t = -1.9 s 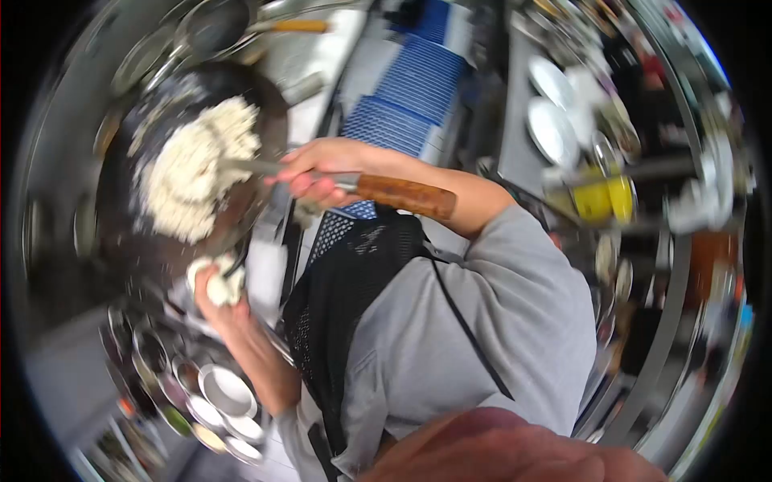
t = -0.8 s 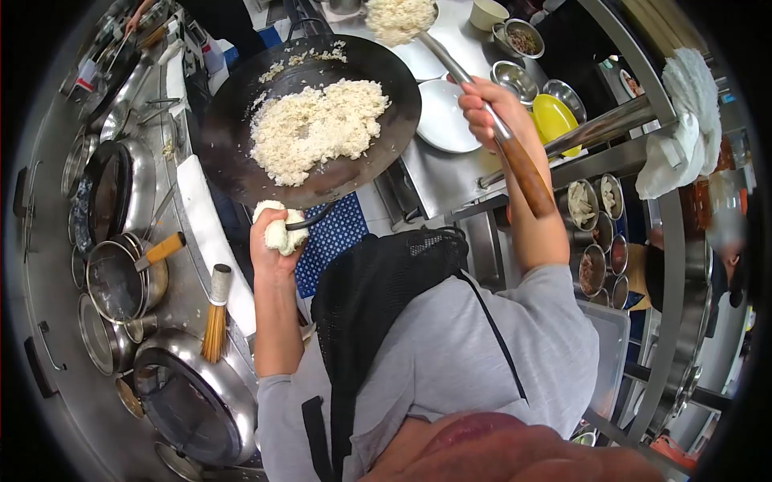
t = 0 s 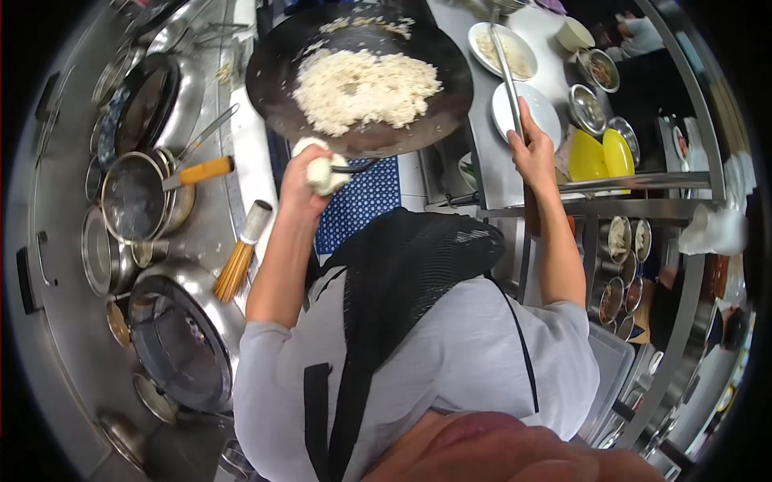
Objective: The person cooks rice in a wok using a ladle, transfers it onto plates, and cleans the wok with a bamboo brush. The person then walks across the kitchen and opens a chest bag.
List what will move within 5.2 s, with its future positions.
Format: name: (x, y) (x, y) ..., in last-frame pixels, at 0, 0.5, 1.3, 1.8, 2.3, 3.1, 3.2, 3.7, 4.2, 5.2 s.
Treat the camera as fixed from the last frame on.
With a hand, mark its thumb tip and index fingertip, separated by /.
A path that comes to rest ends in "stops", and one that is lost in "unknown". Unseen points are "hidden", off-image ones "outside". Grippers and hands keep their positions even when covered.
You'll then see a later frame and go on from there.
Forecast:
black wok: (359, 80) (346, 90) (325, 97) (359, 113) (407, 87) (381, 97) (378, 102) (363, 103) (343, 102) (374, 118)
steel ladle with wooden handle: (514, 102) (453, 122) (390, 142) (444, 185) (563, 214) (509, 157) (485, 138) (502, 156) (417, 169) (536, 214)
folded white cloth: (321, 166) (317, 172) (295, 176) (301, 197) (323, 164) (328, 175) (330, 180) (328, 176) (322, 177) (282, 192)
left hand: (326, 149)/(325, 152) (320, 155)/(320, 156) (301, 159)/(298, 154) (305, 176)/(308, 177) (329, 142)/(328, 146) (333, 154)/(331, 156) (337, 159)/(336, 159) (334, 155)/(332, 158) (327, 165)/(319, 156) (285, 169)/(288, 170)
right hand: (511, 130)/(518, 97) (480, 158)/(468, 120) (413, 157)/(388, 153) (472, 190)/(435, 184) (564, 216)/(558, 198) (504, 179)/(512, 149) (478, 155)/(484, 124) (490, 166)/(492, 158) (432, 167)/(422, 171) (531, 222)/(531, 198)

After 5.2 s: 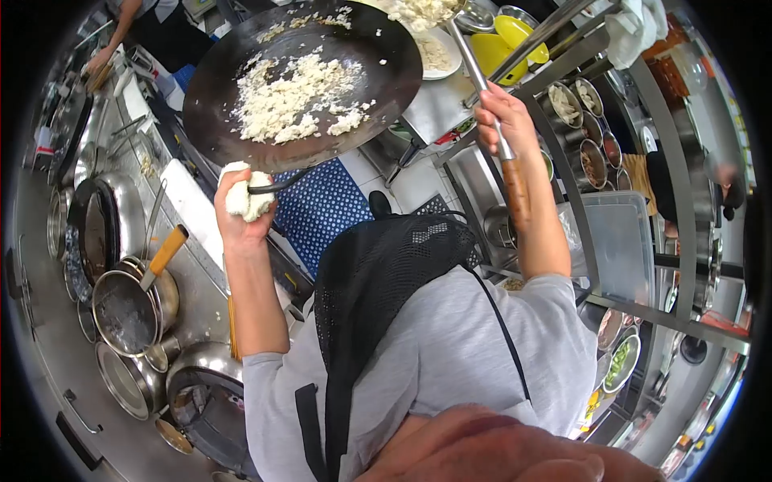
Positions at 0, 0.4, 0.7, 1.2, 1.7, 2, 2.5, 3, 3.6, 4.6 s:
black wok: (302, 84) (305, 83) (305, 83) (284, 56) outside outside outside outside outside outside
steel ladle with wooden handle: (482, 89) (483, 92) (483, 87) (438, 70) (387, 14) outside outside (429, 23) outside outside
folded white cloth: (249, 193) (252, 185) (257, 181) (252, 141) (258, 28) (266, 12) (260, 1) outside (259, 0) outside
left hand: (242, 169)/(246, 170) (248, 157)/(252, 160) (252, 154)/(256, 158) (247, 118)/(247, 123) (262, 11)/(259, 13) outside/(266, 0) outside stops
right hand: (482, 95)/(470, 82) (480, 102)/(482, 85) (482, 106)/(489, 88) (446, 100)/(447, 72) (403, 22)/(396, 8) outside (404, 6)/outside (437, 36)/(439, 22) (427, 16)/outside outside

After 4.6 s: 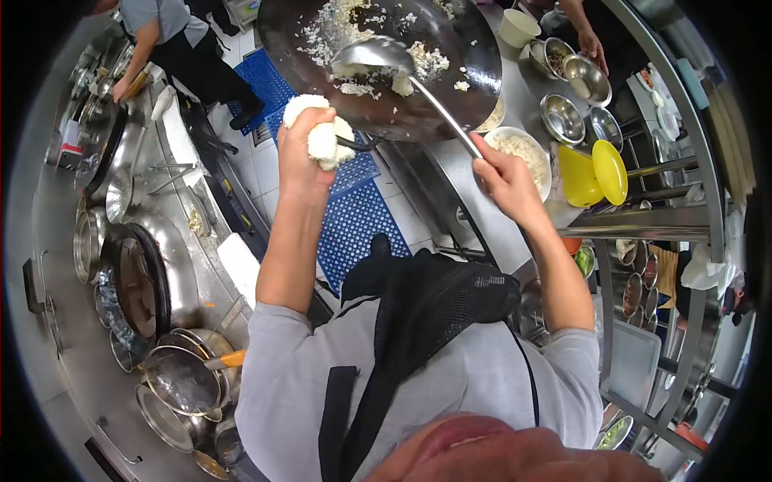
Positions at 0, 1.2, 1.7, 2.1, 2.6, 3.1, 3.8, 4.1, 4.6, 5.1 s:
black wok: (380, 58) (445, 141) (441, 148) (443, 151) (437, 147) (406, 155) (425, 160) (424, 171) (327, 324) (289, 480)
steel ladle with wooden handle: (458, 130) (532, 203) (550, 234) (551, 231) (571, 227) (572, 240) (573, 247) (564, 249) (557, 353) (345, 443)
folded white cloth: (323, 134) (431, 271) (435, 271) (430, 273) (431, 268) (411, 280) (421, 283) (429, 291) (376, 474) outside
left hand: (330, 111)/(326, 105) (429, 247)/(431, 249) (439, 254)/(432, 244) (430, 251)/(427, 249) (434, 252)/(426, 239) (410, 262)/(406, 257) (421, 263)/(419, 263) (421, 276)/(421, 281) (362, 472)/(363, 467) outside
right hand: (473, 153)/(471, 125) (545, 232)/(546, 206) (564, 262)/(565, 238) (564, 259)/(569, 236) (579, 258)/(584, 233) (570, 265)/(581, 242) (572, 277)/(577, 254) (564, 274)/(567, 252) (543, 372)/(537, 352) (385, 431)/(396, 418)

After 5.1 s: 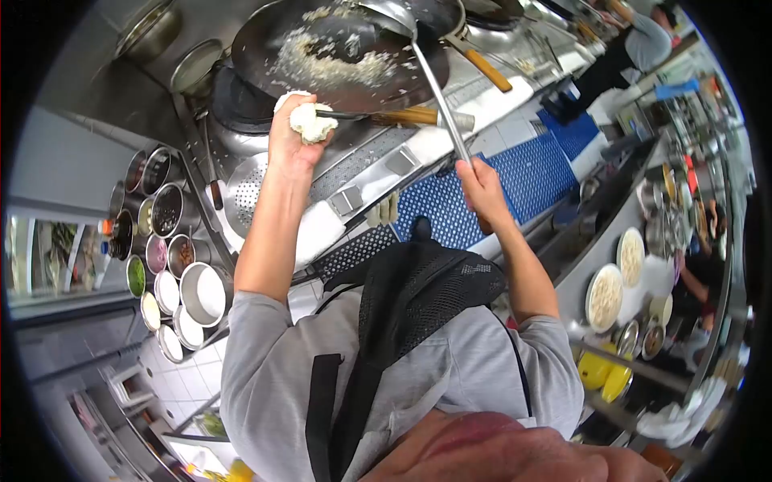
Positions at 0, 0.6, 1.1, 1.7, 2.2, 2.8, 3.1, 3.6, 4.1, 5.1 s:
black wok: (338, 55) (289, 73) stops
steel ladle with wooden handle: (446, 118) outside (287, 4) outside outside (363, 30) outside outside (370, 29) (371, 12)
folded white cloth: (309, 119) (308, 113) (386, 257) hidden hidden (337, 290) (319, 156) (332, 87) (304, 99) (301, 47)
left hand: (306, 96)/(306, 99) (302, 98)/(303, 103) (394, 243)/(385, 247) (448, 182)/(442, 174) (447, 171)/(442, 167) (349, 284)/(342, 277) (338, 157)/(318, 144) (343, 90)/(321, 87) (322, 97)/(297, 88) (279, 41)/(312, 33)
right hand: (461, 164)/(468, 180) (353, 10)/(355, 10) outside/(288, 1) outside outside (376, 44)/(370, 29) outside outside (381, 40)/(377, 34) outside

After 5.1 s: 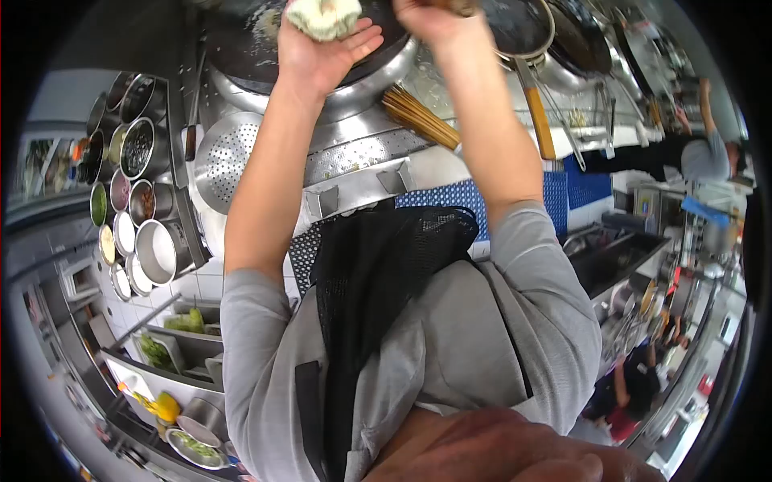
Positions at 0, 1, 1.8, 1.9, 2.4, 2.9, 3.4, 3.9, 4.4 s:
steel ladle with wooden handle: (444, 5) (244, 115) (251, 99) (246, 96) (268, 97) (266, 90) (201, 110) (191, 115) (189, 123)
folded white cloth: (323, 17) (212, 114) (240, 98) (241, 93) (234, 110) (236, 107) (214, 147) (205, 168) (209, 181)
bamboo wok brush: (432, 123) (317, 22) (321, 9) (326, 32) (296, 3) (296, 4) outside outside outside
left hand: (294, 1)/(349, 1) (197, 104)/(233, 99) (219, 91)/(255, 86) (221, 81)/(256, 83) (219, 104)/(247, 91) (222, 101)/(254, 90) (216, 163)/(202, 142) (204, 186)/(190, 170) (219, 183)/(199, 175)
right hand: outside (355, 56)/(336, 16) (355, 20)/(328, 10) (366, 28)/(341, 19) (325, 25)/(320, 17) (321, 21)/(318, 13) outside outside (397, 1)/outside

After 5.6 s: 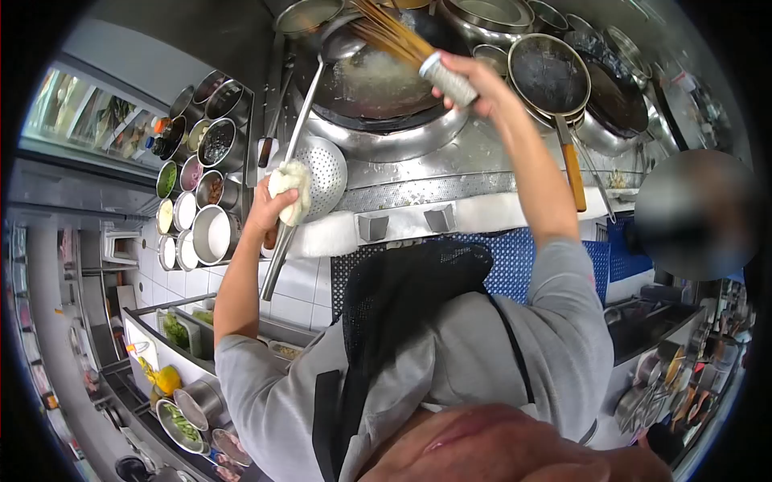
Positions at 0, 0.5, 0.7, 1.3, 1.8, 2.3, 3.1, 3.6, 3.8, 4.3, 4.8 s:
steel ladle with wooden handle: (298, 130) (278, 126) (272, 133) (283, 128) (398, 152) (483, 196) (514, 214) stops
folded white cloth: (291, 189) (289, 177) (280, 181) (288, 178) (388, 202) (499, 231) (406, 213) (409, 220) stops
bamboo wok brush: (416, 53) (409, 78) (406, 47) (418, 42) (491, 181) (542, 200) (495, 187) stops
beige rag: hidden hidden hidden hidden hidden (406, 243) (406, 243) (406, 243) (406, 243) (407, 246) (418, 264)
left hand: (296, 191)/(297, 177) (298, 179)/(284, 170) (290, 184)/(279, 173) (298, 184)/(287, 169) (387, 225)/(398, 188) (506, 243)/(490, 223) (419, 233)/(416, 199) (425, 238)/(430, 202) (421, 239)/(422, 211) (404, 263)/(400, 259) (427, 280)/(425, 285)
right hand: (443, 56)/(430, 64) (429, 77)/(432, 69) (433, 60)/(432, 38) (441, 46)/(439, 22) (501, 209)/(492, 199) (547, 243)/(553, 220) (445, 263)/(450, 257) (449, 237)/(454, 227) (454, 236)/(460, 222) (409, 293)/(423, 269) (416, 298)/(419, 293)

